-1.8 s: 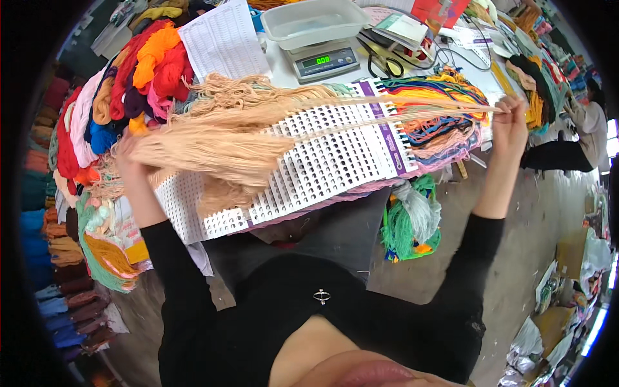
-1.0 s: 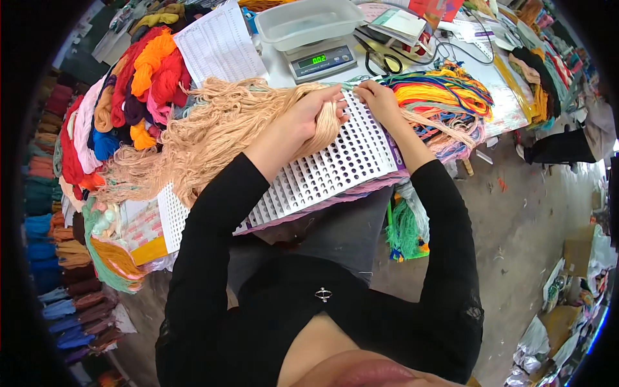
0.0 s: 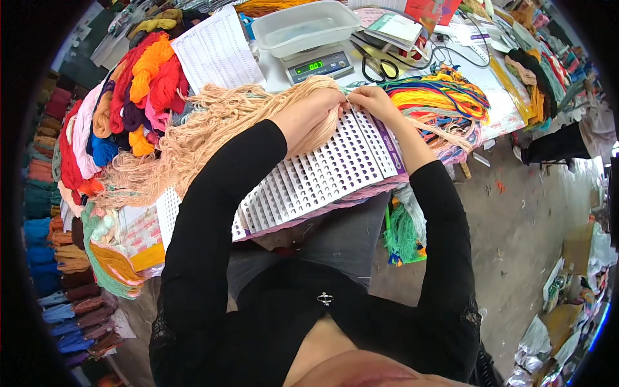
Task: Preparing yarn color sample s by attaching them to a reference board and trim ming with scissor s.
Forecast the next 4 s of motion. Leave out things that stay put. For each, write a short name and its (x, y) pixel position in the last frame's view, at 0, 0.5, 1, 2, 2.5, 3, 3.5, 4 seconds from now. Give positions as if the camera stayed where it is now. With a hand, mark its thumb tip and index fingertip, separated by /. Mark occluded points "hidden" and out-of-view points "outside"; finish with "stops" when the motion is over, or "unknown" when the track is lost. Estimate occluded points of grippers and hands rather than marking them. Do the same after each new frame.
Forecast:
peach yarn bundle: (295, 99) (301, 120) (284, 110) (253, 99) (283, 102) (291, 106) (230, 118) (280, 114)
peach yarn strand: (435, 132) (427, 131) (332, 83) (330, 97) hidden hidden hidden hidden
left hand: (347, 99)/(348, 103) (335, 93)/(338, 103) (315, 58)/(324, 56) (306, 66)/(304, 49) (319, 85)/(325, 69) (340, 101)/(345, 89) (255, 67)/(253, 57) (304, 78)/(331, 80)
right hand: (351, 97)/(351, 102) (352, 103)/(356, 97) (352, 101)/(355, 95) (359, 97)/(365, 96) (347, 106)/(353, 95) (350, 106)/(354, 96) (350, 106)/(346, 99) (321, 96)/(316, 101)

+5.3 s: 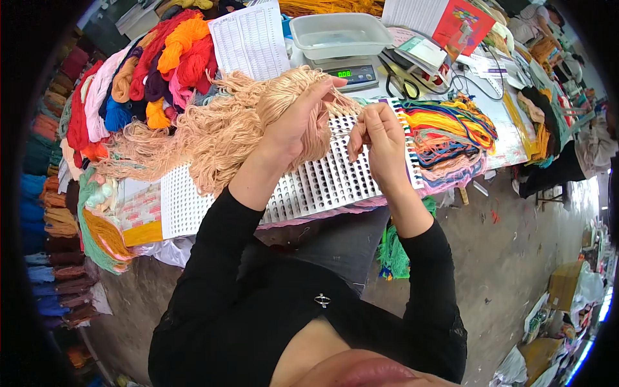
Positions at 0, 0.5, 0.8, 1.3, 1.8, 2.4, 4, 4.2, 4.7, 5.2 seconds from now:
peach yarn bundle: (290, 106) (291, 102) (289, 102) (291, 105) (298, 117) (303, 119) (179, 152) (258, 119) (327, 144) (330, 111)
peach yarn strand: (346, 102) (347, 101) (344, 101) (344, 102) (369, 95) (343, 103) (500, 170) (507, 158) (452, 151) (455, 151)
left hand: (326, 80)/(344, 82) (325, 79)/(344, 81) (322, 79)/(341, 81) (315, 78)/(336, 79) (310, 75)/(340, 95) (324, 85)/(356, 92) (130, 95)/(151, 76) (321, 93)/(328, 78) (379, 103)/(377, 114) (375, 109)/(375, 116)
right hand: (371, 109)/(362, 119) (370, 109)/(362, 118) (372, 108)/(362, 119) (370, 108)/(361, 117) (405, 97)/(393, 105) (353, 112)/(347, 119) (544, 125)/(546, 117) (427, 95)/(427, 92) (382, 109)/(383, 111) (380, 109)/(380, 111)

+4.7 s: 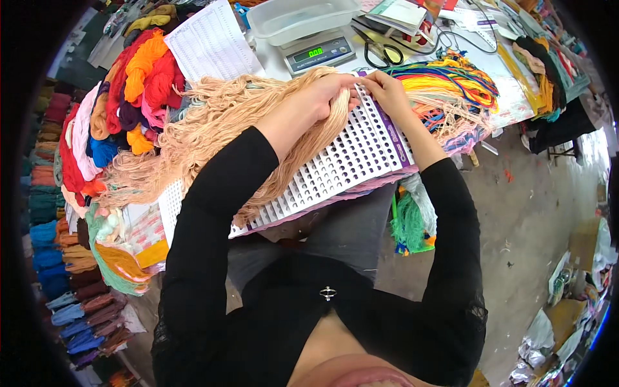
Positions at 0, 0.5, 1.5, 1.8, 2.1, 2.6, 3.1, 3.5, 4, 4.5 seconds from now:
peach yarn bundle: (309, 131) (308, 95) (317, 106) (309, 108) (223, 103) (289, 85) (307, 91) (297, 79) (276, 80) (252, 94)
peach yarn strand: (450, 116) (453, 116) (437, 111) (428, 113) (274, 59) hidden hidden hidden hidden hidden
left hand: (357, 77)/(358, 88) (357, 83)/(358, 91) (360, 82)/(358, 90) (339, 59)/(345, 69) (220, 39)/(224, 45) (324, 76)/(328, 62) (338, 83)/(346, 70) (325, 69)/(331, 49) (306, 58)/(299, 38) (294, 58)/(287, 52)

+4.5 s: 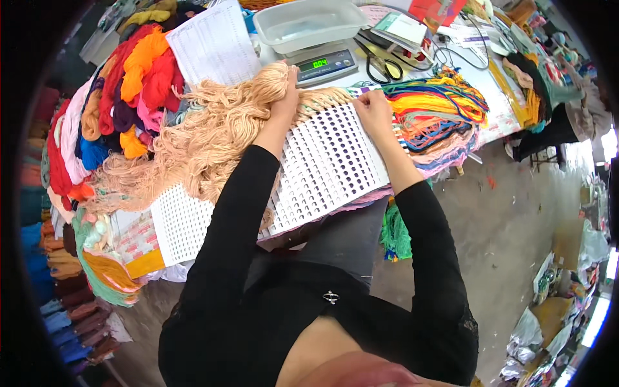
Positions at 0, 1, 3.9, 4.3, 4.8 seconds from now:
peach yarn bundle: (253, 102) (283, 98) (200, 288) (238, 277) (149, 269)
left hand: (299, 68)/(291, 61) (325, 83)/(320, 77) (143, 345)/(157, 329) (207, 326)/(223, 321) (104, 370)/(88, 335)
right hand: (356, 102)/(362, 103) (359, 105)/(364, 107) (217, 343)/(215, 345) (226, 342)/(227, 336) (243, 303)/(229, 291)

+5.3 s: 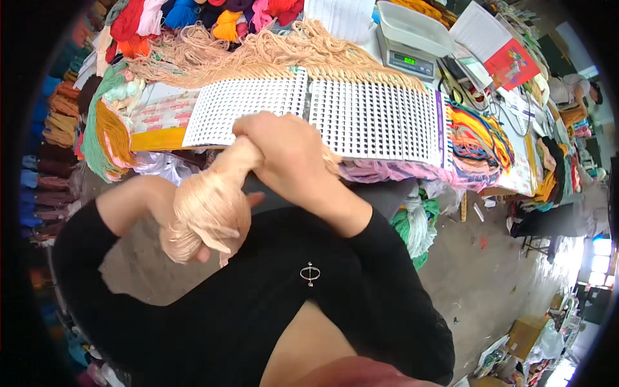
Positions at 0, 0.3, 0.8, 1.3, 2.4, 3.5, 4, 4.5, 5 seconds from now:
peach yarn bundle: (218, 198) (223, 184) (273, 222) (407, 241) (407, 217) stops
left hand: (207, 236)/(239, 202) (235, 209)/(246, 174) (272, 232)/(275, 213) (367, 162)/(414, 148) (254, 51)/(261, 46) (327, 31)/(328, 24) (323, 45)/(315, 48) (235, 60)/(235, 55) (130, 120)/(104, 124)
right hand: (247, 146)/(244, 131) (279, 148)/(282, 129) (303, 270)/(289, 172) (422, 214)/(431, 195) (475, 198)/(477, 197) (433, 87)/(433, 85) (434, 88)/(433, 87) (435, 89)/(436, 87) (441, 90)/(440, 88)

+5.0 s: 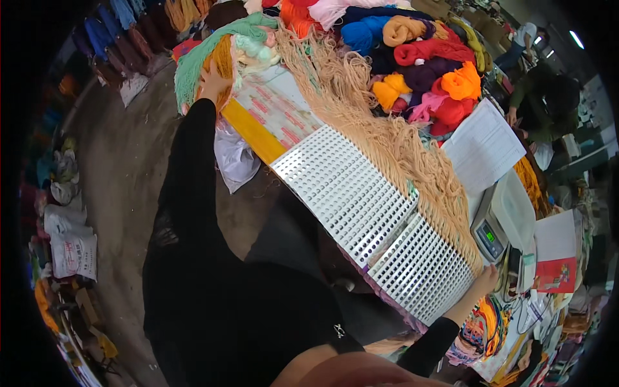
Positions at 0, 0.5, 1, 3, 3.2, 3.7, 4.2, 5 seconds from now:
green yarn bundle: (203, 56) (203, 56) (183, 48) (438, 385) outside (394, 376) (387, 357) hidden
green yarn bundle: hidden hidden hidden (251, 29) (254, 21) (196, 27) (178, 79) (288, 223)
left hand: (232, 78)/(207, 59) (227, 87)/(228, 79) (215, 23)/(214, 20) (235, 36)/(235, 33) (245, 26)/(239, 26) (180, 21)/(177, 23) (174, 40)/(184, 39) (278, 205)/(287, 172)
right hand: (491, 267)/(491, 264) (490, 263)/(491, 261) (491, 251)/(491, 248) outside outside (418, 375)/(426, 373) (457, 363)/(464, 359) (307, 206)/(324, 175)

